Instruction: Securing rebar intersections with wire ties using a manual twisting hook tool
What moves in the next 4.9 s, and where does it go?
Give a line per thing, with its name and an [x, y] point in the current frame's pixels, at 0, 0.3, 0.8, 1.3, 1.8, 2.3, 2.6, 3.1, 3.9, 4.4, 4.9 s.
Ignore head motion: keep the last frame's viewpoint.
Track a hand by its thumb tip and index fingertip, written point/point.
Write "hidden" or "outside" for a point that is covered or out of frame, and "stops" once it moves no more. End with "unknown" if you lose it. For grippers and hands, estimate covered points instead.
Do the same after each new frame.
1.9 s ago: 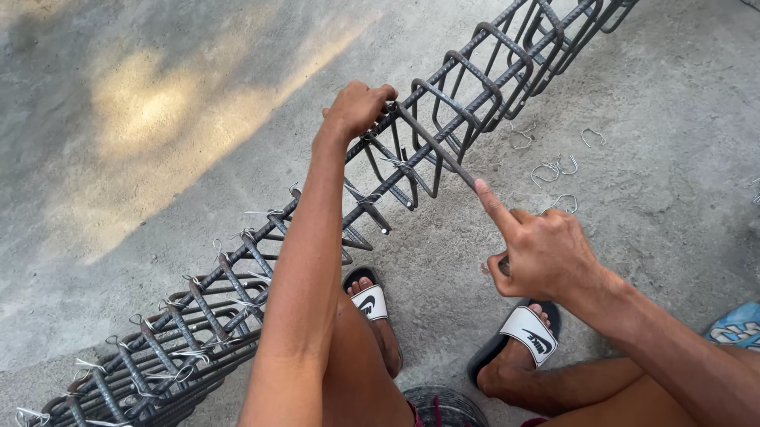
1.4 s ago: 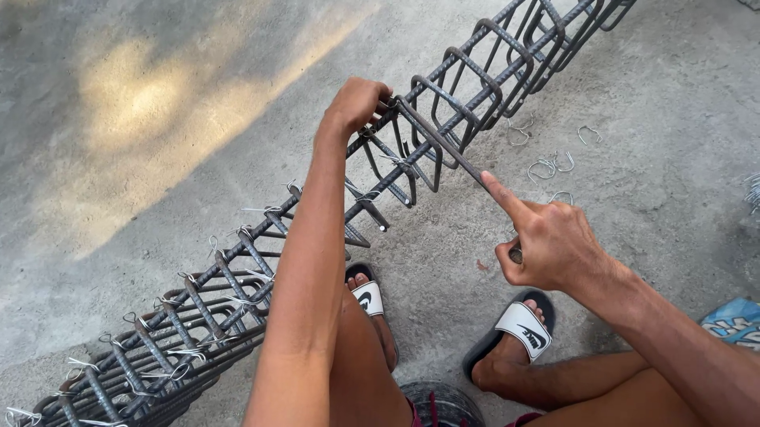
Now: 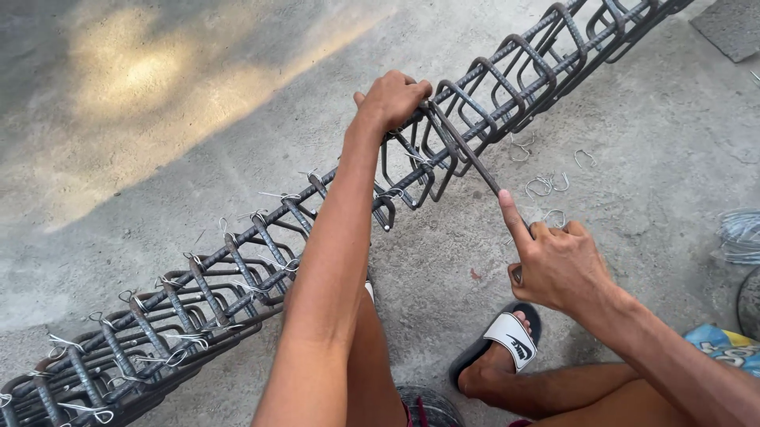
steel twisting hook tool: [477, 164] [484, 164] [483, 167] [487, 162] [528, 118] [523, 119] [518, 122] [518, 125] [512, 137] [514, 134] [698, 129]
left hand: [429, 81]/[416, 104] [427, 91]/[417, 107] [413, 92]/[419, 102] [431, 84]/[422, 95] [448, 163]/[418, 86] [447, 170]/[418, 95] [445, 168]/[410, 103] [456, 154]/[402, 111] [456, 151]/[409, 107] [426, 112]/[383, 92] [404, 102]/[396, 99]
right hand: [523, 258]/[511, 191] [522, 259]/[515, 190] [528, 260]/[515, 189] [536, 249]/[515, 195] [546, 221]/[545, 147] [541, 222]/[538, 147] [539, 223]/[534, 149] [538, 225]/[534, 150] [534, 230]/[527, 155] [537, 225]/[531, 153] [692, 195]/[707, 159]

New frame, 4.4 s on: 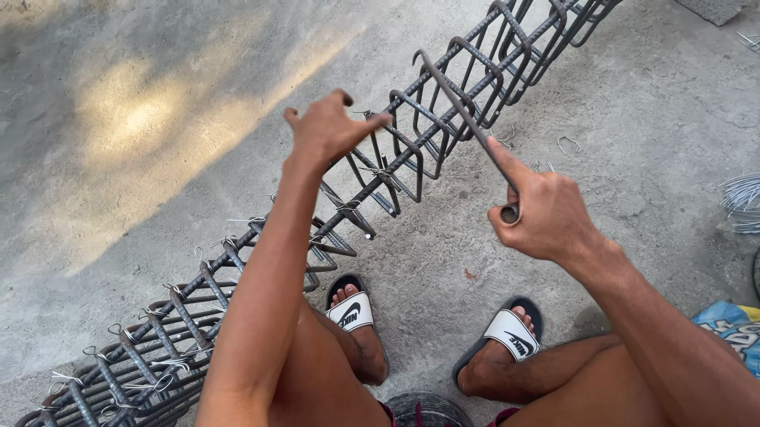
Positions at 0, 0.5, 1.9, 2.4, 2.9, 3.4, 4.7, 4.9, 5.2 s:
steel twisting hook tool: [471, 126] [657, 99] [501, 310] [529, 286] [502, 251] [507, 178] [449, 138] [479, 133] [587, 119]
rectangular steel stirrup: [400, 147] [404, 148] [410, 127] [410, 127] [410, 127] hidden [398, 157] [405, 153] [414, 150]
left hand: [390, 115]/[350, 101] [370, 108]/[364, 107] [514, 334]/[512, 326] [553, 310]/[542, 305] [552, 282]/[538, 288] [455, 122]/[438, 103] [416, 161]/[368, 122] [419, 156]/[370, 113] [406, 109]/[378, 107]
right hand: [505, 213]/[491, 142] [660, 166]/[673, 128] unknown

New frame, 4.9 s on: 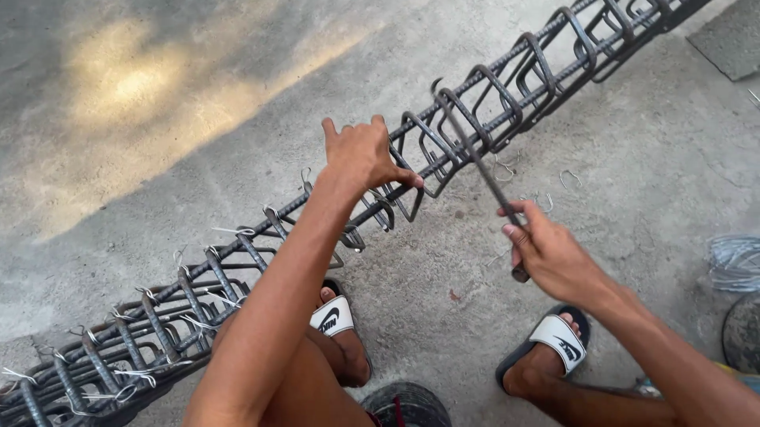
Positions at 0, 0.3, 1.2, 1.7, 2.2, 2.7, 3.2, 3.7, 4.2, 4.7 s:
steel twisting hook tool: [482, 170] [584, 173] [532, 195] [523, 194] [627, 269] [573, 317] [539, 295] [575, 254] [552, 217] [575, 216]
rectangular steel stirrup: [406, 174] [415, 172] [445, 145] stops
left hand: [420, 181]/[377, 129] [413, 131]/[385, 124] [470, 158]/[421, 102] [467, 161]/[416, 101] [504, 157]/[476, 130] [523, 290]/[496, 258] [514, 285]/[489, 253] [491, 250]/[468, 230] [491, 240]/[470, 229] [490, 244]/[463, 238]
right hand: [509, 230]/[500, 217] [604, 229]/[590, 222] [563, 257]/[553, 237] [554, 253]/[545, 230] [636, 279]/[652, 303] [575, 353]/[588, 348] [570, 323]/[561, 307] [600, 273]/[597, 264] [576, 234]/[580, 229] [605, 226]/[606, 230]

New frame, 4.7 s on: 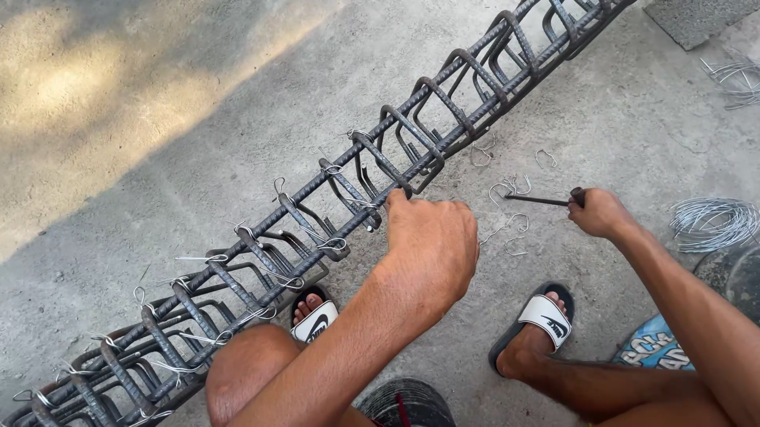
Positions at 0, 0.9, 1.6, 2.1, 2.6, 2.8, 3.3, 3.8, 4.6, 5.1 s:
steel twisting hook tool: [545, 200] [559, 204] [645, 262] [633, 230] [620, 194] [552, 184] [485, 153] [461, 131] [498, 188] [468, 178]
short bent wire tie: [508, 187] [512, 186] [529, 197] [554, 213] [476, 157] [465, 84] [401, 52] [334, 19] [360, 51] [364, 55]
left hand: [468, 247]/[440, 243] [465, 236]/[442, 239] [547, 158]/[523, 149] [597, 157]/[594, 181] [507, 82]/[494, 162] [487, 80]/[456, 132] [404, 56]/[421, 110] [331, 9]/[368, 75] [385, 44]/[372, 91] [389, 46]/[375, 102]
right hand: [574, 208]/[575, 211] [597, 242]/[593, 214] [758, 346]/[742, 306] unknown

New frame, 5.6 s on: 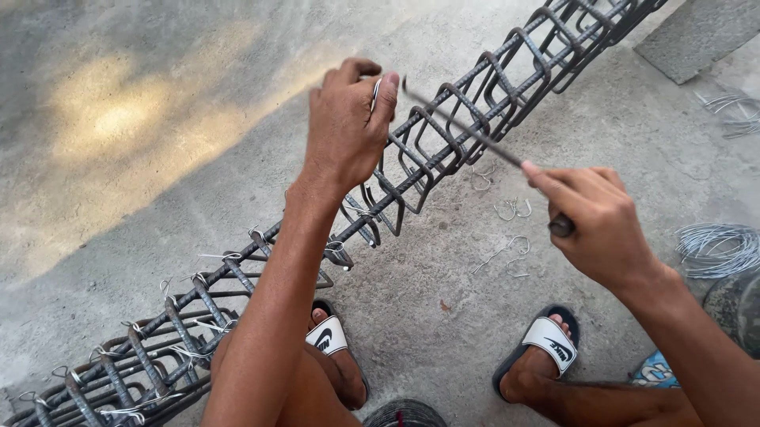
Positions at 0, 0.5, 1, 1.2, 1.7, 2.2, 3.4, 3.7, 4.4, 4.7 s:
steel twisting hook tool: [489, 144] [697, 106] [636, 125] [671, 130] [619, 166] [561, 177] [511, 222] [513, 221] [499, 226] [486, 222]
short bent wire tie: [375, 93] [484, 131] [499, 167] [518, 203] [564, 262] [562, 276] [511, 260] [512, 258] [500, 255] [490, 246]
left hand: [394, 80]/[386, 129] [479, 123]/[480, 173] [511, 196]/[484, 209] [523, 235]/[495, 246] [558, 288]/[521, 294] [554, 259]/[537, 299] [497, 247]/[495, 282] [494, 241]/[494, 277] [487, 251]/[466, 279] [476, 248]/[465, 273]
right hand: [552, 197]/[527, 169] [621, 219]/[722, 120] [645, 239]/[595, 179] [602, 255]/[611, 207] [596, 223]/[569, 231] [563, 254]/[554, 275] [525, 265]/[542, 288] [530, 263]/[551, 287] [525, 263]/[530, 272] [510, 251]/[522, 271]

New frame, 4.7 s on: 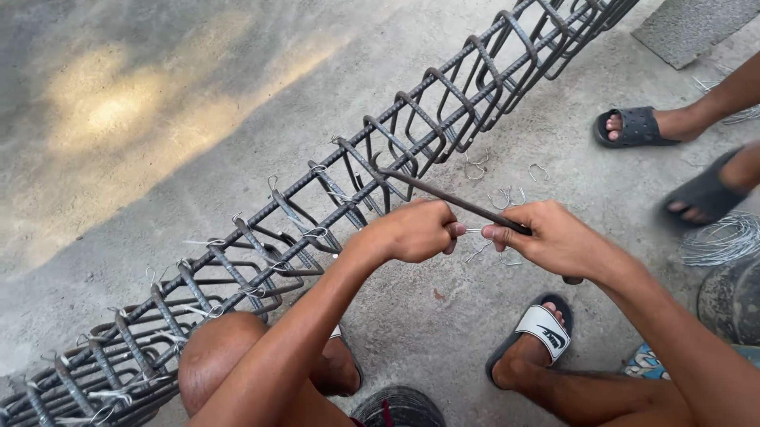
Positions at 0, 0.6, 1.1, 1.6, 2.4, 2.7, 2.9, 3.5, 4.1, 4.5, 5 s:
steel twisting hook tool: [469, 206] [475, 192] [469, 210] [481, 189] [473, 200] [477, 196] [472, 202] [474, 196] [480, 181] [508, 142] [593, 183]
short bent wire tie: [473, 230] [473, 218] [474, 231] [484, 228] [493, 247] [497, 245] [497, 247] [495, 244] [493, 217] [500, 197] [555, 241]
left hand: [458, 231]/[448, 257] [448, 212]/[443, 232] [454, 234]/[442, 258] [467, 236]/[452, 252] [473, 265]/[463, 288] [475, 262]/[467, 289] [477, 268]/[466, 292] [472, 265]/[465, 283] [485, 230]/[482, 226] [471, 214]/[470, 216] [513, 252]/[526, 236]
right hand: [493, 234]/[505, 255] [497, 228]/[503, 249] [500, 237]/[514, 257] [506, 221]/[520, 243] [509, 224]/[548, 245] [515, 227]/[554, 250] [511, 232]/[554, 248] [506, 226]/[542, 247] [495, 199]/[511, 231] [524, 170]/[516, 208] [580, 242]/[583, 248]

